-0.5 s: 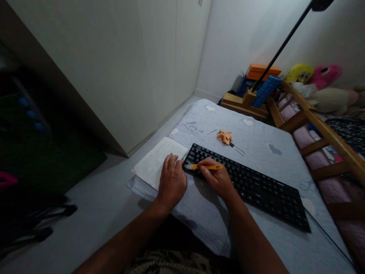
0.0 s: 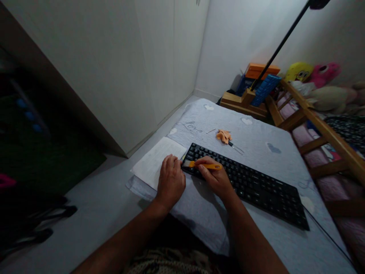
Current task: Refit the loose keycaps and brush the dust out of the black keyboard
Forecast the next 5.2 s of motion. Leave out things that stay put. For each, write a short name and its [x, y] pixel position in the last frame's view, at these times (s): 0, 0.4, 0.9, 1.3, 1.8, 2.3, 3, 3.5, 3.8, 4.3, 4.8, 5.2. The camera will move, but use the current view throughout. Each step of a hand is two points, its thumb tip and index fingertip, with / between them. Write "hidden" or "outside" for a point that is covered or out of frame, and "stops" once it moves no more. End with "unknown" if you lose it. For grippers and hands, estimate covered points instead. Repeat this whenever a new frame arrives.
small orange-handled brush: [202, 165] [216, 167] [214, 168] [227, 171] [221, 171] [228, 172] [243, 179] [249, 185] [265, 190] [265, 195] [264, 196] [286, 205]
right hand: [199, 165]/[195, 167] [214, 166]/[212, 173] [212, 167]/[209, 172] [226, 169]/[224, 176] [218, 169]/[218, 177] [224, 173]/[221, 177] [237, 178]/[233, 182] [245, 183]/[242, 189] [258, 186]/[253, 191] [262, 192]/[257, 199] [262, 194]/[255, 197] [283, 202]/[277, 208]

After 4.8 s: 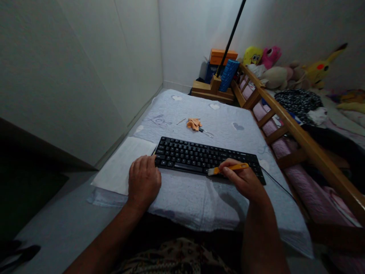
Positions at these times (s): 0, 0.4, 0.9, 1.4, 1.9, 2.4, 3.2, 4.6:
small orange-handled brush: [228, 169] [245, 171] [238, 170] [207, 158] [221, 161] [244, 166] [236, 154] [218, 160]
right hand: [225, 167]/[221, 172] [243, 169]/[239, 176] [236, 168]/[232, 172] [203, 158]/[199, 160] [218, 160]/[214, 164] [242, 164]/[237, 169] [231, 152]/[227, 156] [215, 158]/[212, 165]

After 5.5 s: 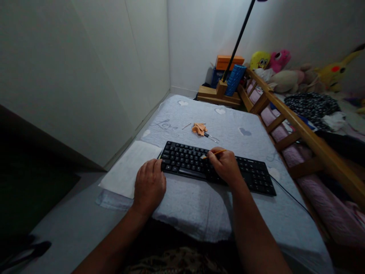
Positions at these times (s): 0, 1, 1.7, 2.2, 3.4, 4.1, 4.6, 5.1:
small orange-handled brush: [213, 154] [210, 159] [202, 158] [205, 160] [176, 152] [175, 158] [184, 149] [174, 149]
left hand: [161, 172]/[163, 161] [157, 170]/[157, 159] [159, 150]/[164, 143] [161, 146]/[163, 141] [161, 144]/[164, 141] stops
right hand: [209, 152]/[208, 159] [208, 154]/[206, 162] [199, 156]/[197, 162] [200, 158]/[197, 164] [174, 153]/[169, 155] [173, 157]/[169, 160] [182, 150]/[180, 151] [173, 149]/[170, 152]

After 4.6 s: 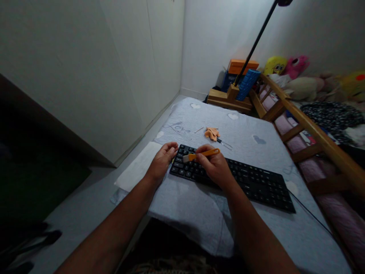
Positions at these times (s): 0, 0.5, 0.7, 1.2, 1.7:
small orange-handled brush: [201, 155] [189, 154] [191, 149] [195, 147] [197, 144]
right hand: [198, 156]/[196, 156] [189, 154]/[185, 156] [190, 150]/[185, 151] [192, 146]/[189, 147] [195, 143]/[192, 144]

